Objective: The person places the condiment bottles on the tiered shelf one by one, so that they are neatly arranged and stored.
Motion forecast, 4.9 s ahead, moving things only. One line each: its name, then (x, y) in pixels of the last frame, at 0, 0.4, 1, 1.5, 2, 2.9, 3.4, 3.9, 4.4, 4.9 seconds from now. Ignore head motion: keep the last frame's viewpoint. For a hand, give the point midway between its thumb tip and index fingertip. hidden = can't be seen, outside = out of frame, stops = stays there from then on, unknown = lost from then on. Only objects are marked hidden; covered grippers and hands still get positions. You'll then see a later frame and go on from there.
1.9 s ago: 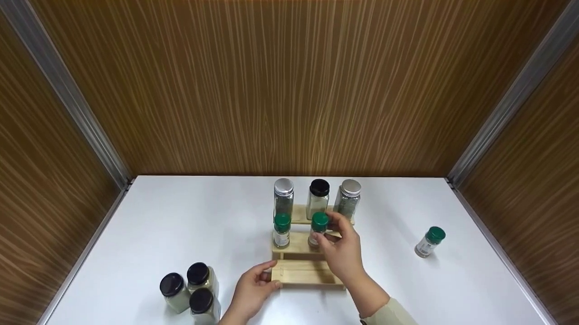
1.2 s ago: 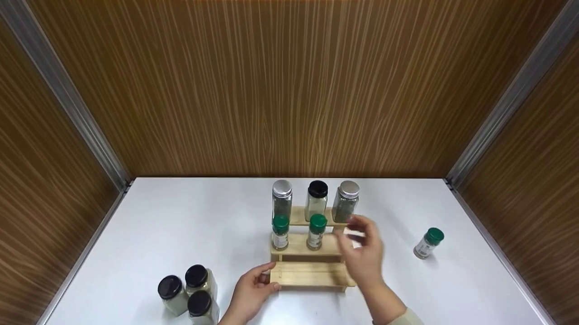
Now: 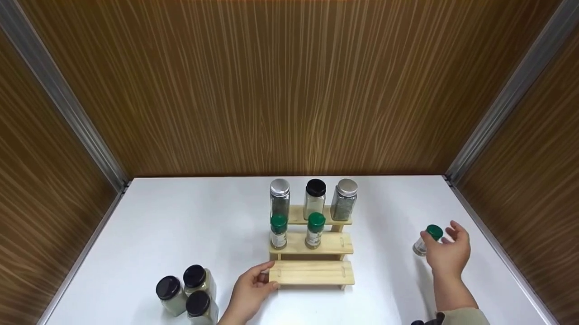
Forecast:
small spice bottle with green cap: (427, 240) (427, 240) (417, 232) (391, 228) (361, 230) (346, 232) stops
right hand: (443, 225) (437, 231) (425, 222) (399, 215) (368, 219) (351, 220) (352, 223) (365, 244) (352, 265) (353, 266)

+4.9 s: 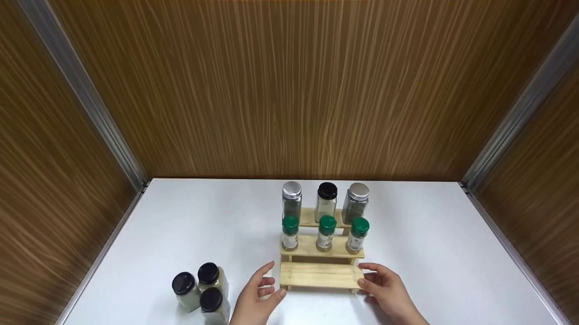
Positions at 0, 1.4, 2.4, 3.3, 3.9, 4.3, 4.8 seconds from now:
square glass jar with black lid: (215, 307) (214, 306) (225, 302) (273, 264) (286, 263) stops
left hand: (285, 272) (222, 298) (231, 294) (279, 257) (293, 255) stops

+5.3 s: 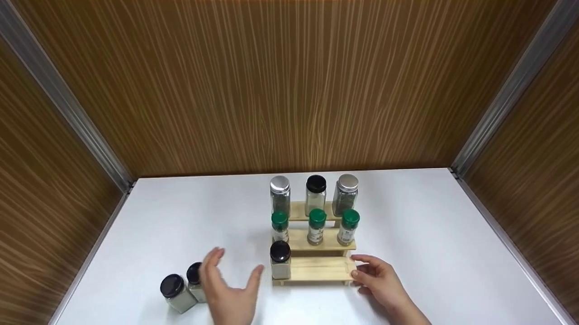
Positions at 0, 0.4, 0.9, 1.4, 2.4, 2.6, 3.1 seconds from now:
black-lidded jar of tan spice: (196, 281) (196, 281) (196, 281) (211, 275) (217, 273) (219, 273) (227, 264)
left hand: (248, 255) (225, 260) (225, 262) (218, 262) (223, 266) (222, 266) (232, 256)

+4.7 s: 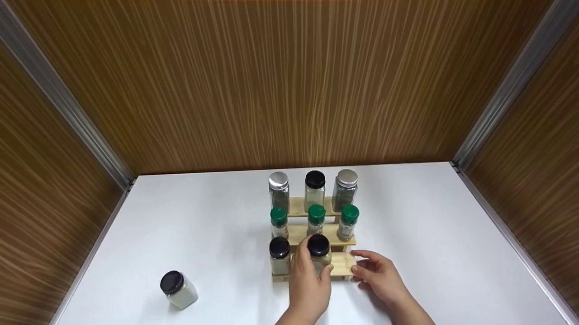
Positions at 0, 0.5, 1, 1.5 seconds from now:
left hand: (325, 248) (324, 245) (333, 248) (301, 256)

